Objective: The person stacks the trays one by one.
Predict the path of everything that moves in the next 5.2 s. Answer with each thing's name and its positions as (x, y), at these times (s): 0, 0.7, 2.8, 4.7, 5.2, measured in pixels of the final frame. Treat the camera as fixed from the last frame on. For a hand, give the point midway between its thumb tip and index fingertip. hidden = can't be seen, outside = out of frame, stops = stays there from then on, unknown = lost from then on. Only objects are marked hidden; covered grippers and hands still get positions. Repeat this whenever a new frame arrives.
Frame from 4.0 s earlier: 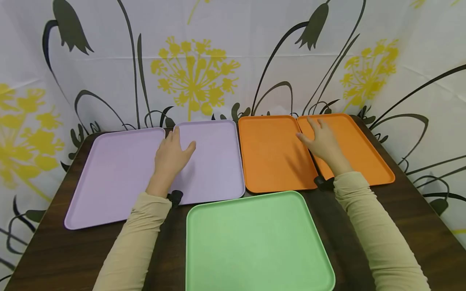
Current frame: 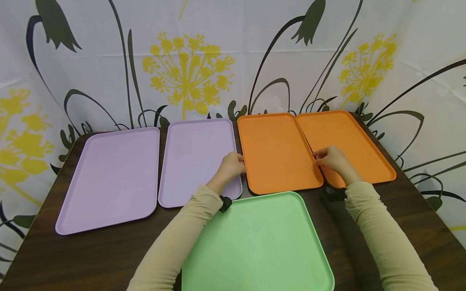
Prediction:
orange tray: (345, 146) (345, 146) (346, 147) (347, 136) (337, 131)
right hand: (303, 158) (347, 155) (378, 171) (386, 153) (374, 152)

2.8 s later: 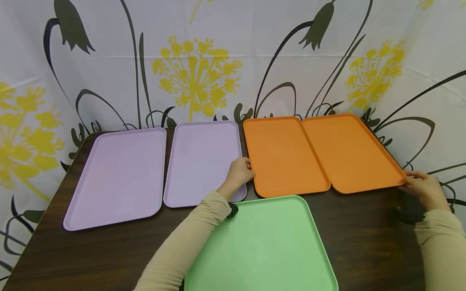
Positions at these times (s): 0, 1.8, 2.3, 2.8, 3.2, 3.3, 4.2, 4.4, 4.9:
orange tray: (285, 156) (285, 155) (284, 155) (292, 188) stops
orange tray: (352, 152) (354, 141) (343, 135) (327, 132) (310, 134) (308, 135) (291, 137) stops
left hand: (243, 167) (243, 167) (243, 166) (246, 155) (254, 149) (255, 149) (251, 148) (249, 148) (247, 149)
right hand: (385, 177) (393, 159) (381, 157) (367, 153) (352, 152) (348, 152) (331, 154) (329, 155) (321, 152)

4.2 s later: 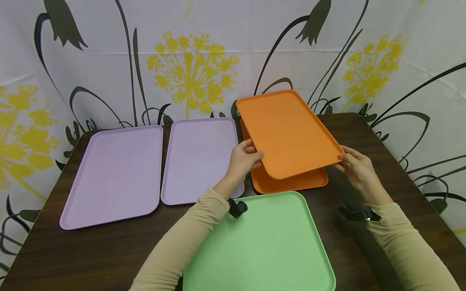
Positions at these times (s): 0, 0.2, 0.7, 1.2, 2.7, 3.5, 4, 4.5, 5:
orange tray: (288, 133) (287, 132) (287, 134) (286, 138) (283, 148) stops
left hand: (248, 145) (246, 145) (244, 146) (244, 147) (242, 157) (242, 159) (242, 159) (235, 161) (195, 154)
right hand: (328, 151) (326, 151) (318, 149) (314, 150) (310, 160) stops

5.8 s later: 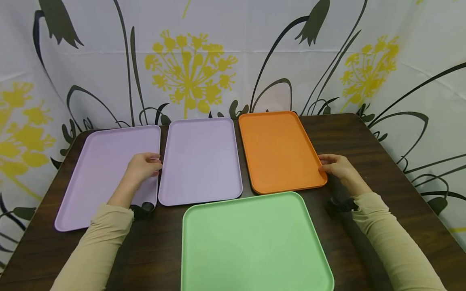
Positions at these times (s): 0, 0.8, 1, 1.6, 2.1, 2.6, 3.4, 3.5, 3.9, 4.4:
lavender tray: (201, 160) (201, 160) (201, 159) (206, 160) (206, 160) (204, 158) (199, 153) (199, 153) (198, 152) (195, 152)
left hand: (154, 160) (155, 162) (156, 164) (163, 168) (163, 169) (159, 163) (156, 156) stops

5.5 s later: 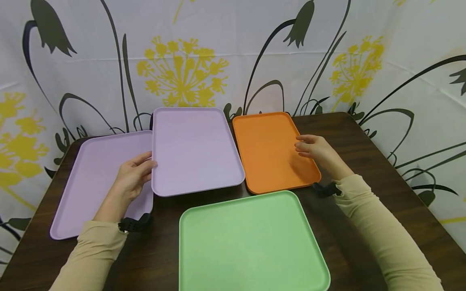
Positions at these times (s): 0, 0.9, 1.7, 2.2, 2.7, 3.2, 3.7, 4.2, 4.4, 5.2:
lavender tray: (194, 150) (212, 150) (224, 151) (231, 151) (243, 148) (254, 147) (264, 145) (268, 148) (270, 148) (272, 150)
left hand: (148, 158) (166, 157) (177, 158) (184, 159) (197, 158) (212, 160) (222, 158) (228, 160) stops
right hand: (286, 142) (253, 150) (254, 157) (261, 155) (273, 149) (284, 148) (291, 148) (294, 150) (295, 151) (296, 154)

